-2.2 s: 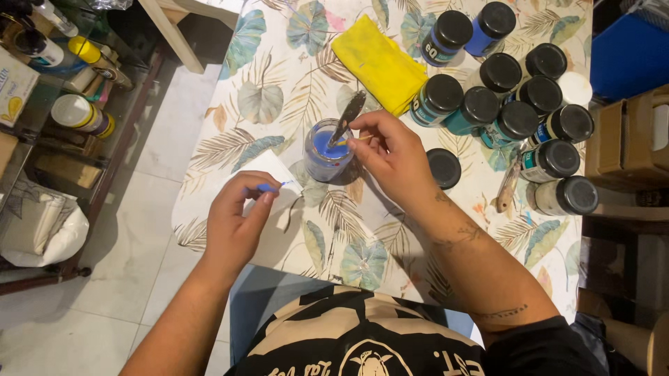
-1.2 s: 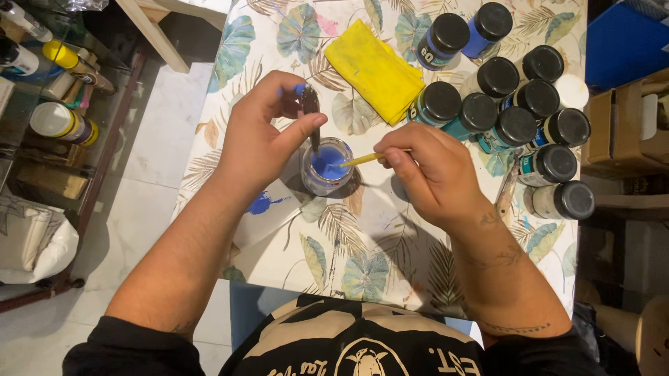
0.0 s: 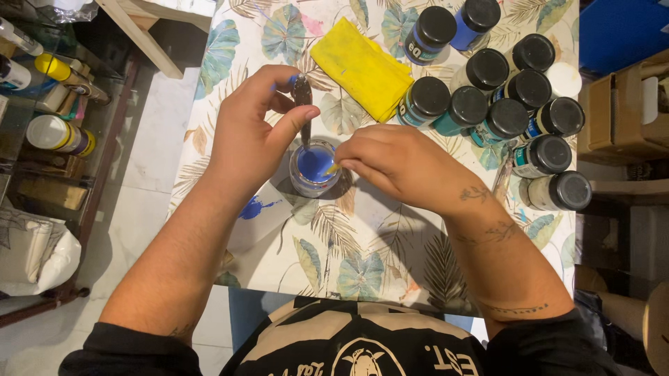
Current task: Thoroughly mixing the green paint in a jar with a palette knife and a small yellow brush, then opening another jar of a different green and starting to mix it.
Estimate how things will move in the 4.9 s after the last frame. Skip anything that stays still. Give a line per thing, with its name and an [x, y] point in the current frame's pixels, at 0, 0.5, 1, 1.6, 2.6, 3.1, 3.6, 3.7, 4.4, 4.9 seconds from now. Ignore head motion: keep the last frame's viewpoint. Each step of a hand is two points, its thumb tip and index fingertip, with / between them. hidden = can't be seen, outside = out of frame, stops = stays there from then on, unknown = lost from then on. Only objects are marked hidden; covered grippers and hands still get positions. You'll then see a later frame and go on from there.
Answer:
glass jar of blue paint: [315, 169] [315, 169] [312, 169] [322, 195] [327, 197] [329, 196] [334, 193] [334, 194] [335, 191] [319, 186]
palette knife with dark wooden handle: [304, 113] [314, 141] [327, 147] [348, 177] [361, 193] [357, 199] [366, 193] [363, 194] [368, 181] [342, 161]
small yellow brush: [333, 168] [339, 193] stops
left hand: [315, 110]/[300, 85] [323, 146]/[319, 120] [325, 205]/[308, 133] [347, 221]/[312, 171] [350, 221]/[316, 175] [351, 218]/[320, 172] [352, 215]/[323, 161] [352, 215]/[325, 161] [351, 215]/[325, 158] [337, 216]/[308, 150]
right hand: [345, 165]/[338, 161] [326, 152]/[328, 111] [321, 155]/[321, 133] [347, 184]/[343, 171] [357, 202]/[352, 188] [354, 210]/[346, 197] [364, 202]/[360, 190] [360, 204]/[354, 192] [362, 191]/[359, 179] [335, 167]/[336, 143]

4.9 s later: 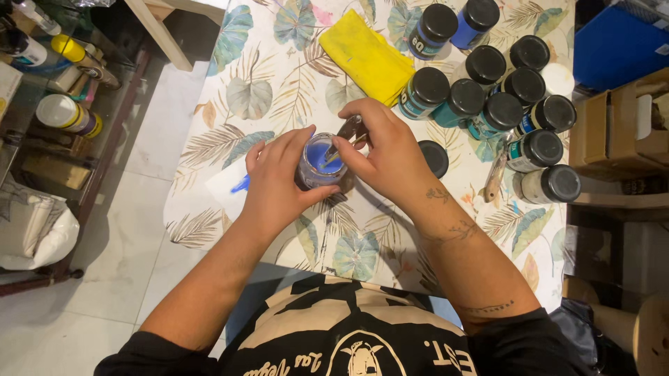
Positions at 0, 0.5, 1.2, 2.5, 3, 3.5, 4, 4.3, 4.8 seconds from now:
white paper napkin with blue stain: [231, 186] [231, 186] [254, 196] [288, 214] [316, 246] [364, 220] [337, 238] [368, 222] [394, 221]
left hand: [337, 192]/[313, 125] [215, 177]/[210, 167] [231, 191]/[222, 187] [260, 209]/[264, 191] [276, 226]/[296, 226] [284, 226]/[307, 208] [266, 218]/[360, 264] [269, 212]/[355, 240] [294, 222]/[358, 244]
right hand: [338, 138]/[341, 113] [348, 199]/[345, 182] [300, 243]/[305, 233] [318, 223]/[309, 219] [351, 233]/[332, 232] [376, 219]/[378, 209] [347, 261]/[332, 253] [383, 234]/[367, 227] [410, 243]/[393, 231]

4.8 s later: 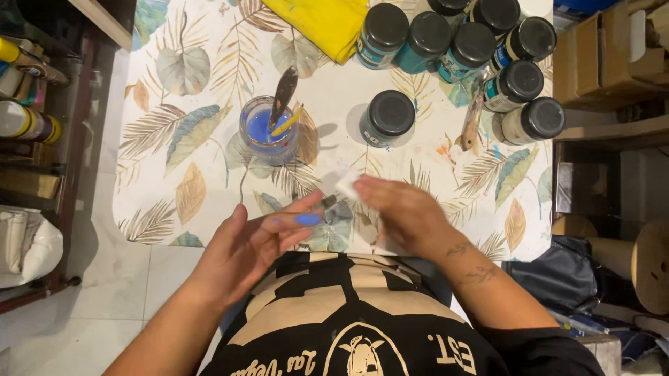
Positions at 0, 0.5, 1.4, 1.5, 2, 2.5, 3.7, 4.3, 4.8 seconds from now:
palette knife with dark wooden handle: [282, 97] [282, 97] [282, 97] [282, 97] [282, 97] [274, 101] [230, 71] [238, 66] [239, 66]
small yellow brush: [287, 123] [287, 123] [287, 123] [287, 123] [287, 123] [287, 123] [281, 111] [285, 96] [290, 94]
white paper napkin with blue stain: [350, 186] [384, 200] [283, 212] [257, 215] [207, 179] [153, 138] hidden hidden hidden
left hand: [238, 203]/[319, 217] [262, 219]/[288, 205] [253, 221]/[262, 197] [229, 212]/[233, 182] [196, 175]/[190, 153] [245, 141]/[227, 89] [246, 87]/[226, 75] [253, 81]/[234, 71] [254, 81]/[235, 69]
right hand: [379, 207]/[358, 197] [389, 227]/[380, 203] [293, 236]/[281, 221] [279, 222]/[267, 206] [299, 171]/[295, 167] [275, 112]/[273, 88] [279, 111]/[267, 111] [291, 93]/[283, 98] [294, 94]/[283, 96]

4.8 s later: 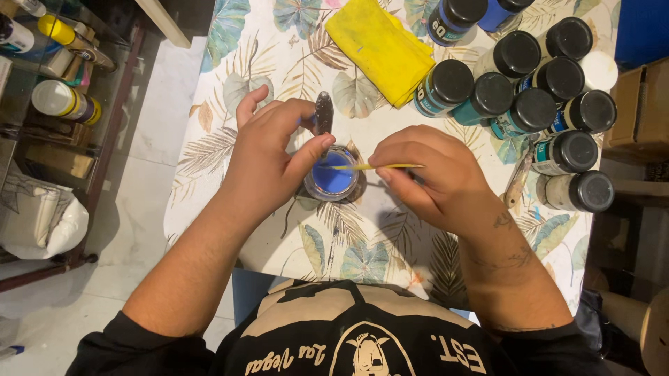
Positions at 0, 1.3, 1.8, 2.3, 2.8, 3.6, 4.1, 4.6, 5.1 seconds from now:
palette knife with dark wooden handle: [323, 122] [326, 127] [331, 131] [327, 134] [309, 128] [312, 132] [295, 124] [317, 134] [323, 146]
small yellow brush: [376, 166] [370, 176] [361, 169] [361, 160] [364, 151] [383, 132] [354, 150] [349, 150] [329, 167]
left hand: [333, 137]/[317, 123] [335, 140]/[323, 124] [340, 144]/[327, 125] [338, 147]/[324, 130] [325, 138]/[306, 127] [323, 144]/[303, 138] [305, 131]/[302, 126] [326, 150]/[309, 136] [328, 159]/[314, 141]
right hand: [380, 167]/[368, 165] [365, 177]/[358, 177] [350, 171]/[348, 170] [352, 161]/[345, 163] [372, 142]/[367, 141] [393, 118]/[400, 127] [356, 142]/[364, 145] [341, 160]/[344, 146] [435, 134]/[383, 139]

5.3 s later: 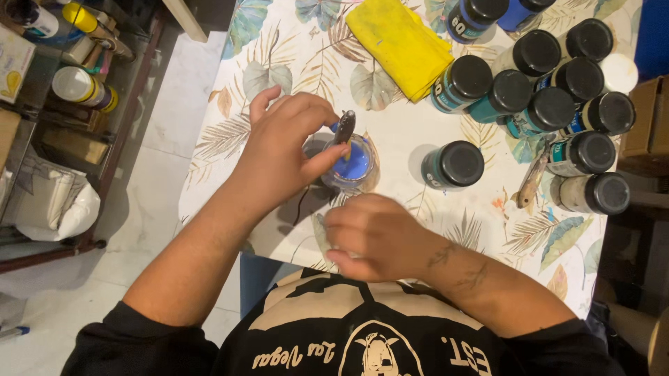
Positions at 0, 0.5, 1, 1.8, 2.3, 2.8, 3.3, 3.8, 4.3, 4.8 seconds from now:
palette knife with dark wooden handle: [343, 132] [344, 132] [345, 131] [335, 112] [333, 100] [350, 123] [371, 139] [370, 148] [373, 148] [381, 144]
small yellow brush: [347, 155] [347, 155] [347, 155] [378, 143] [405, 136] [353, 142] hidden hidden hidden [349, 125]
left hand: [344, 150]/[333, 129] [345, 147]/[332, 130] [340, 152]/[333, 132] [336, 134]/[327, 120] [336, 117]/[324, 108] [349, 141]/[335, 124] [352, 206]/[345, 119] [350, 129]/[372, 132] [352, 136]/[353, 133] [346, 131]/[353, 131]
right hand: [329, 253]/[335, 241] [268, 218]/[231, 200] [360, 231]/[356, 228] [394, 132]/[384, 138] [431, 129]/[411, 132] [377, 138]/[379, 101] [365, 142]/[359, 127] [362, 151]/[358, 138] [360, 149]/[357, 140] [368, 144]/[369, 137]

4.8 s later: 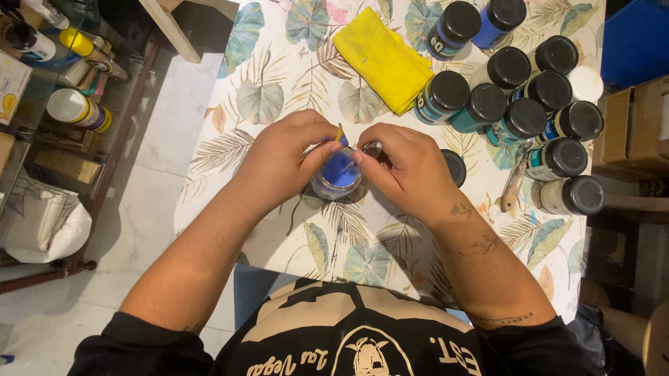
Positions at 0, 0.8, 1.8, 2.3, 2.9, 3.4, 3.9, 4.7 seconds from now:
palette knife with dark wooden handle: [369, 153] [359, 161] [387, 156] [426, 173] [406, 147] [452, 143] [435, 148] [432, 196]
left hand: [336, 142]/[343, 142] [335, 140]/[341, 138] [333, 143]/[334, 140] [334, 146]/[332, 144] [332, 147]/[332, 145] stops
right hand: [357, 153]/[357, 146] [351, 164]/[350, 158] [394, 157]/[387, 147] [461, 182]/[452, 170] [446, 120]/[445, 129] [513, 118]/[513, 125] [489, 123]/[488, 128] [493, 221]/[485, 219]

